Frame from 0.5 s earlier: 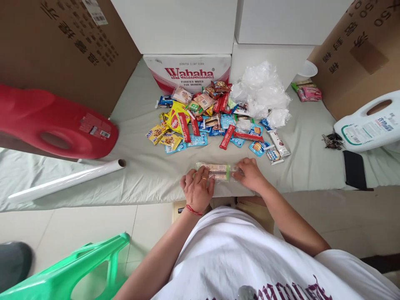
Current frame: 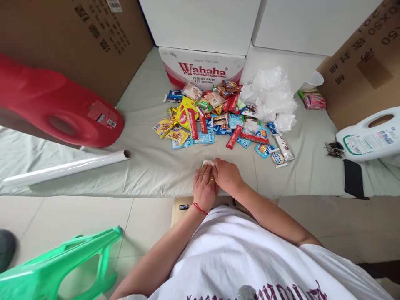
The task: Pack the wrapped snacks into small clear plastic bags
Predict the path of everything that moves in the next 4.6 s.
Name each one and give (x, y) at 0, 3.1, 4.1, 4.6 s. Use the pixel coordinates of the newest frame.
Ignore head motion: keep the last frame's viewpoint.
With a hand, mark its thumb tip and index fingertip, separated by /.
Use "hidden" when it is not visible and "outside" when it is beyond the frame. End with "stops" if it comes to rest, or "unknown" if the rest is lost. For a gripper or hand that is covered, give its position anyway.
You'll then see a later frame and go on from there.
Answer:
green-edged snack packs in clear wrap: (208, 166) (314, 99) stops
clear plastic film sheet: (251, 127) (251, 127) (230, 162) (239, 161)
left hand: (216, 178)/(218, 167) (200, 171)/(202, 171) (222, 163)/(222, 165) (212, 158)/(207, 162)

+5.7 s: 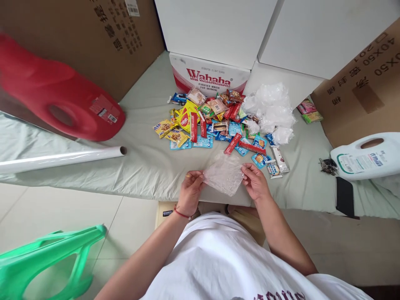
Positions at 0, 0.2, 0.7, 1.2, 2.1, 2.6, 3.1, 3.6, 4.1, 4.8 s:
clear plastic film sheet: (223, 173) (221, 170) (221, 166) (215, 169) (205, 170) (205, 171) (205, 182) (202, 183) (216, 182) (213, 177)
left hand: (204, 176)/(199, 177) (217, 184)/(211, 182) (231, 181)/(233, 183) (185, 175)/(183, 178) (184, 180)/(190, 180) (192, 182)/(197, 184) (179, 177)/(181, 174) (193, 158)/(190, 161) (191, 171)/(195, 173) (176, 203)/(184, 202)
right hand: (241, 167)/(243, 167) (238, 172)/(241, 173) (238, 173)/(238, 179) (244, 177)/(246, 180) (239, 164)/(237, 164) (231, 158)/(229, 158) (240, 184)/(235, 184) (244, 180)/(239, 179) (241, 154)/(237, 159) (211, 150)/(213, 152)

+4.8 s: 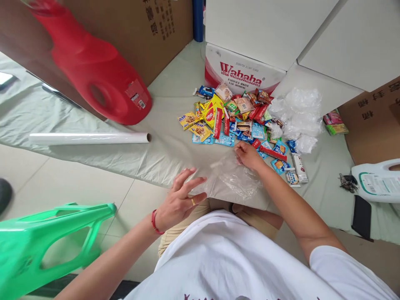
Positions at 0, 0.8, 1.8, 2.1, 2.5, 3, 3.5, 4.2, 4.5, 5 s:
clear plastic film sheet: (233, 177) (214, 176) (227, 173) (231, 172) (234, 178) stops
pale orange snack packet: (243, 105) (243, 105) (243, 105) (243, 105) (241, 104) (237, 136) (225, 173) stops
pale pink snack packet: (224, 92) (224, 92) (224, 92) (224, 92) (224, 92) (224, 92) (224, 92) (222, 92) (223, 167) (223, 169)
left hand: (200, 197)/(208, 198) (196, 191)/(205, 192) (209, 162)/(208, 151) (209, 161)/(206, 148) stops
right hand: (234, 149)/(236, 151) (220, 148)/(221, 152) (227, 198)/(223, 180) (242, 189)/(237, 186) (245, 113)/(240, 98) (241, 141)/(230, 124) (230, 163)/(215, 164) (220, 105)/(227, 93) (226, 175)/(224, 158) (221, 182)/(223, 162)

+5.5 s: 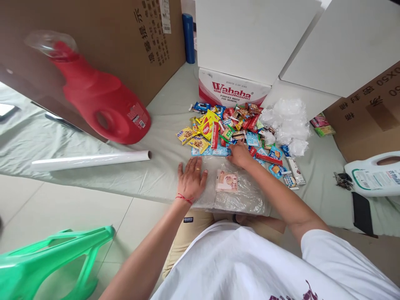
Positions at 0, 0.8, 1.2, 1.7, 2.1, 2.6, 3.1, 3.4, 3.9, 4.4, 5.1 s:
clear plastic film sheet: (236, 185) (221, 188) (217, 189) (217, 191) (219, 191) (220, 187) (219, 182) (220, 182) (221, 182) (226, 182) (239, 185)
left hand: (205, 171)/(202, 158) (201, 175)/(202, 176) (201, 172)/(200, 176) (203, 215)/(215, 215) (204, 202)/(210, 201) (214, 182)/(216, 183) (208, 172)/(205, 164) (218, 178)/(210, 176) (212, 179)/(209, 179) (222, 180)/(225, 183) (228, 190)/(228, 182)
right hand: (227, 156)/(228, 151) (226, 190)/(217, 184) (227, 193)/(214, 189) (223, 195)/(215, 189) (225, 196)/(217, 191) (223, 204)/(217, 192) (228, 182)/(225, 183) (228, 180)/(226, 182) (228, 180)/(226, 182) (227, 178)/(226, 180) (246, 178)/(243, 165)

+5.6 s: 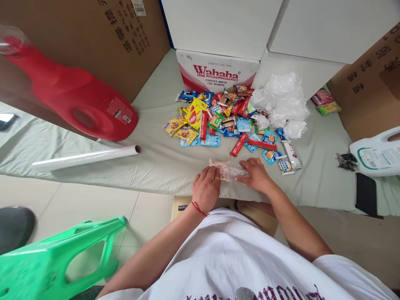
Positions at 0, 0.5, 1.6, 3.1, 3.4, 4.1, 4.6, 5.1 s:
clear plastic film sheet: (227, 172) (221, 169) (245, 174) hidden (333, 106) stops
pale orange snack packet: (224, 172) (221, 171) (245, 174) hidden (333, 106) stops
pale pink snack packet: (224, 171) (221, 169) (245, 172) hidden (333, 106) stops
clear plastic film sheet: (262, 122) (262, 122) (262, 122) (262, 122) (262, 122) (228, 166) (225, 165) (208, 175)
crumpled clear plastic piece: hidden hidden hidden hidden hidden (237, 127) (237, 127) (253, 122)
left hand: (217, 178)/(220, 171) (217, 180)/(222, 177) (246, 201)/(257, 186) (198, 173)/(199, 173) (198, 172)/(199, 171) (228, 166)/(227, 171) (207, 169)/(205, 175) (194, 184)/(189, 188)
right hand: (238, 175)/(240, 164) (221, 166)/(224, 169) (255, 177)/(249, 182) unknown

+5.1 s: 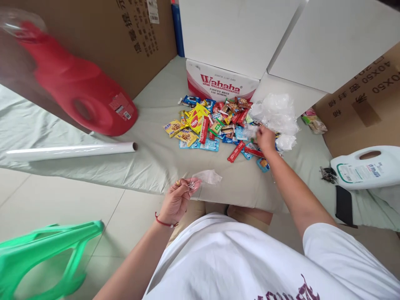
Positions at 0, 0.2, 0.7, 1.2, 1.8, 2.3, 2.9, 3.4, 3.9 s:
clear plastic film sheet: (206, 178) (204, 178) (227, 177) (225, 174) (235, 165) (225, 171) (236, 175) (237, 179) (231, 180)
crumpled clear plastic piece: (251, 132) (268, 131) hidden hidden hidden hidden hidden hidden hidden
left hand: (193, 185)/(186, 189) (190, 187)/(183, 189) (207, 174)/(199, 178) (222, 172)/(218, 181) (222, 174)/(217, 175) (223, 182)/(218, 184) (214, 173)/(209, 176) (217, 179)/(211, 182) (219, 179)/(216, 166)
right hand: (258, 132)/(255, 132) (273, 130)/(270, 128) (236, 168)/(234, 169) (234, 174)/(232, 177) (250, 176)/(250, 179) (242, 176)/(243, 173) (264, 175)/(262, 178) (261, 177)/(257, 172) (228, 185)/(219, 185)

